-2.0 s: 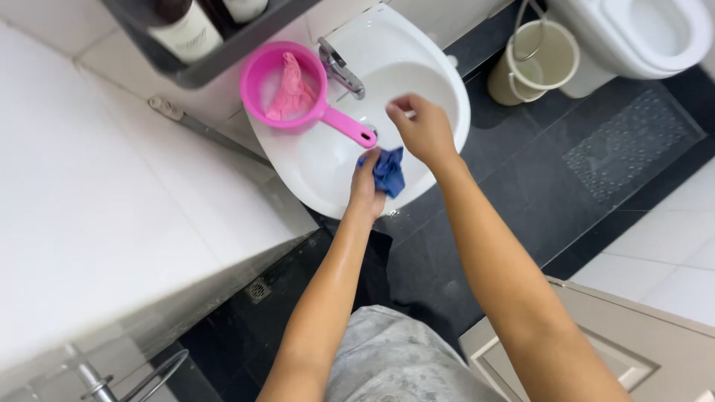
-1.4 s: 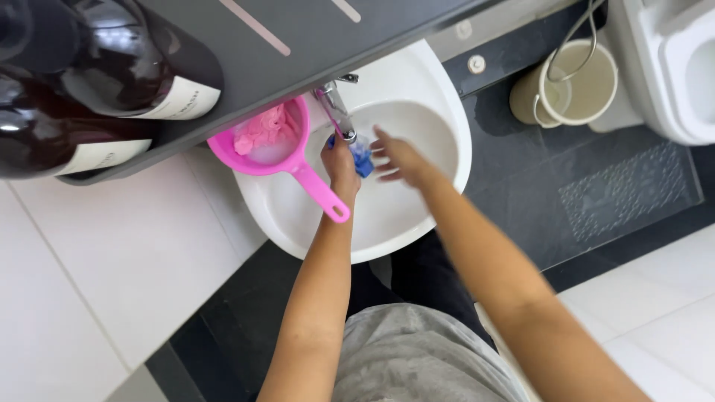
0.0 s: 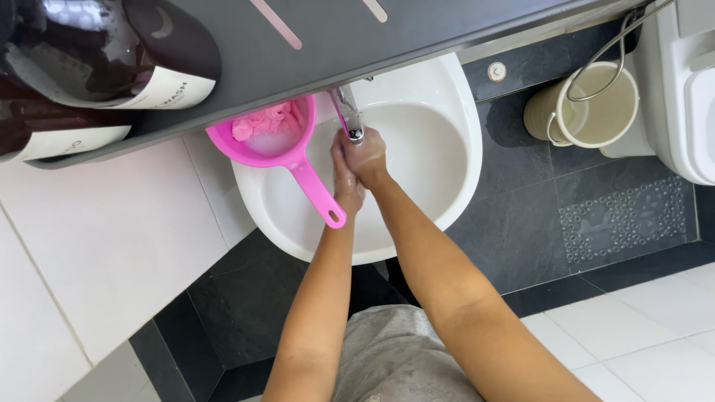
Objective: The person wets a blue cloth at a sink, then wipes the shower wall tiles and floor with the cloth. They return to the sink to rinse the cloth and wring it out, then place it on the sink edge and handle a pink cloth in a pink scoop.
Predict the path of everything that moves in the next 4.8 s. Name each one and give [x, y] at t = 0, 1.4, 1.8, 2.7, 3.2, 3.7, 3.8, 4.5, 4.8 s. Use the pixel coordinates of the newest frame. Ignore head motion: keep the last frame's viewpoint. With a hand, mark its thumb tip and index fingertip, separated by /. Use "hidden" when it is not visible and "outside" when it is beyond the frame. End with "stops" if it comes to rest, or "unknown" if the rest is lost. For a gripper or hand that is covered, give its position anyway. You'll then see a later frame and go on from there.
blue striped cloth: hidden [350, 164] [369, 181] outside outside outside outside outside outside
left hand: [333, 139]/[353, 128] [332, 164]/[332, 157] [351, 172]/[356, 163] outside outside outside outside outside outside
right hand: [341, 126]/[349, 136] [353, 144]/[353, 153] [368, 156]/[362, 167] outside outside outside outside outside outside

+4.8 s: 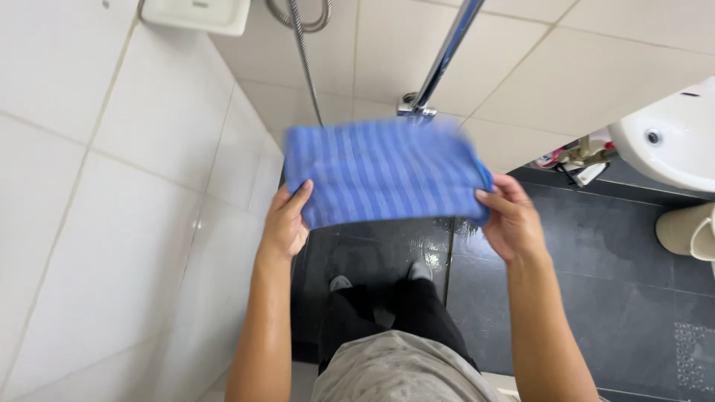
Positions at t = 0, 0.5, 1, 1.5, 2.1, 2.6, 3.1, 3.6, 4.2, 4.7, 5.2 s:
blue striped cloth: [387, 174] [453, 179] [492, 201] [504, 176] [452, 193] [506, 202] [544, 120] [430, 63] [476, 128] [680, 73] [614, 129]
left hand: [312, 186]/[321, 179] [379, 179]/[369, 175] [400, 194]/[398, 180] [380, 171]/[394, 171] [467, 215]/[463, 211] [501, 207]/[501, 192] [546, 146]/[559, 130] [339, 74]/[350, 71] [420, 127]/[424, 119] [575, 58]/[595, 27] [561, 50]/[589, 25]
right hand: [479, 198]/[483, 187] [567, 176]/[571, 186] [611, 175]/[599, 178] [631, 166]/[633, 165] [469, 214]/[464, 200] [529, 265]/[506, 217] [524, 145]/[519, 118] [423, 58]/[437, 62] [513, 132]/[492, 112] [689, 82]/[692, 77] [614, 127]/[616, 136]

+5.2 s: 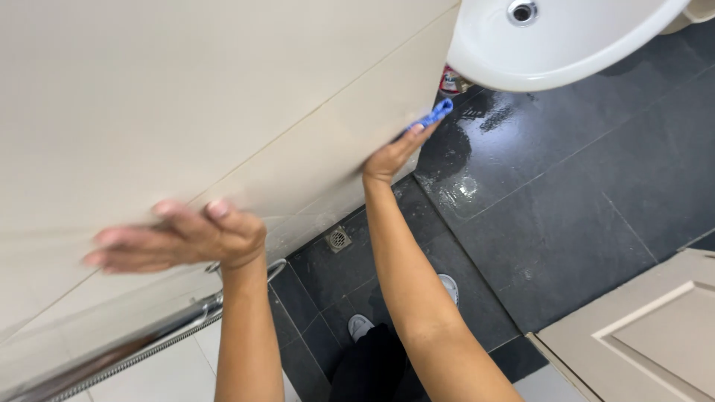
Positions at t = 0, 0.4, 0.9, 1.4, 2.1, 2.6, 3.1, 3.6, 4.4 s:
blue striped cloth: [430, 117] [388, 173] [396, 150] [305, 202] [288, 214] [189, 216] [302, 204] [289, 246] [271, 261]
left hand: [205, 208]/[158, 210] [207, 215]/[147, 215] [309, 253]/[292, 231] [318, 299]/[316, 286] [305, 324]/[304, 308] [318, 335]/[315, 322] [316, 317]/[312, 306] [305, 374]/[301, 365] [274, 387]/[270, 377]
right hand: [421, 127]/[445, 112] [408, 161]/[390, 155] [390, 156]/[413, 141] [292, 213]/[319, 198] [281, 222]/[309, 199] [175, 248]/[137, 253] [310, 228]/[299, 230] [297, 252]/[279, 255] [285, 278]/[276, 274]

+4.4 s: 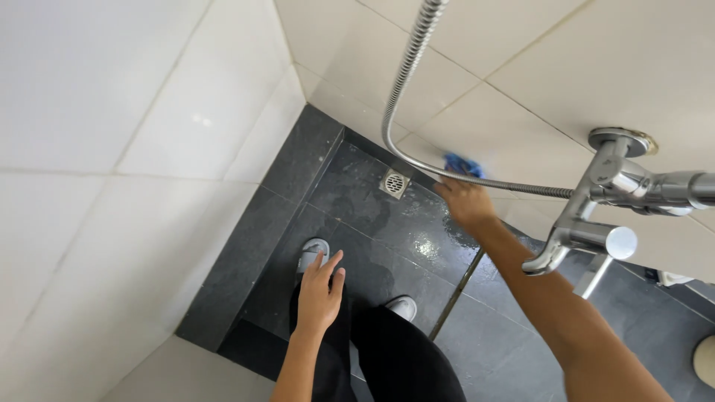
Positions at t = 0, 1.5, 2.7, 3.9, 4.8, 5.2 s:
blue striped cloth: [463, 168] outside [414, 90] [388, 129] [461, 241] [443, 114]
left hand: [345, 270]/[343, 252] [291, 217]/[299, 203] [264, 215]/[273, 203] [248, 212]/[258, 203] [403, 270]/[409, 260] [371, 260]/[375, 256]
right hand: [451, 195]/[439, 179] outside [396, 114]/[388, 77] [395, 151]/[386, 135] [478, 247]/[480, 228] [428, 134]/[419, 100]

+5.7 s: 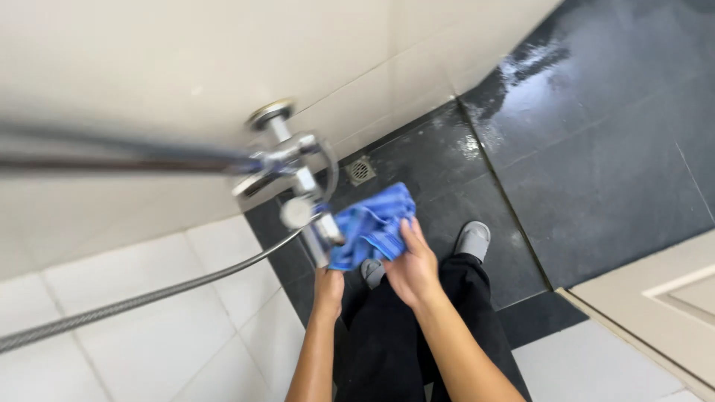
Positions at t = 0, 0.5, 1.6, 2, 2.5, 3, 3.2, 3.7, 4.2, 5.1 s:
blue striped cloth: [372, 227] [536, 118] [437, 107] [467, 78] [418, 89] [391, 118] [382, 147] [349, 156] [330, 161] [414, 220]
left hand: [346, 246]/[351, 238] [539, 138]/[536, 129] [419, 144]/[418, 137] [369, 162]/[369, 157] [380, 166]/[374, 156] [341, 180]/[350, 176] [334, 191]/[342, 187] [316, 205]/[328, 200] [301, 210]/[316, 205] [399, 219]/[407, 216]
right hand: [402, 220]/[392, 201] [555, 121]/[544, 100] [458, 99]/[438, 96] [463, 83]/[483, 72] [398, 103]/[435, 87] [381, 127]/[408, 114] [387, 141]/[390, 140] [353, 153]/[359, 153] [328, 161]/[332, 162] [421, 206]/[404, 210]

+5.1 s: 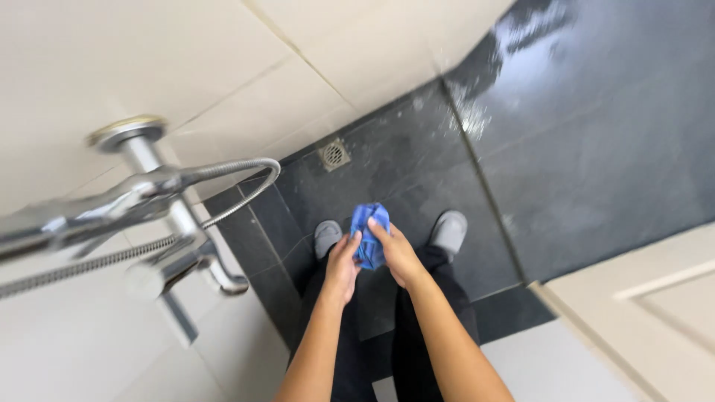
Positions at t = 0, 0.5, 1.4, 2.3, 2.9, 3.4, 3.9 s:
blue striped cloth: [370, 233] [273, 281] [183, 184] [252, 169] [224, 194] [287, 175] outside
left hand: [352, 233]/[364, 227] [277, 289]/[282, 271] [214, 325]/[222, 309] [215, 313]/[225, 298] [225, 301]/[235, 289] [243, 348]/[248, 331] outside
right hand: [376, 219]/[360, 221] [288, 275]/[288, 263] [187, 209]/[186, 205] [264, 181]/[257, 176] [236, 201]/[226, 200] [296, 199]/[284, 187] outside

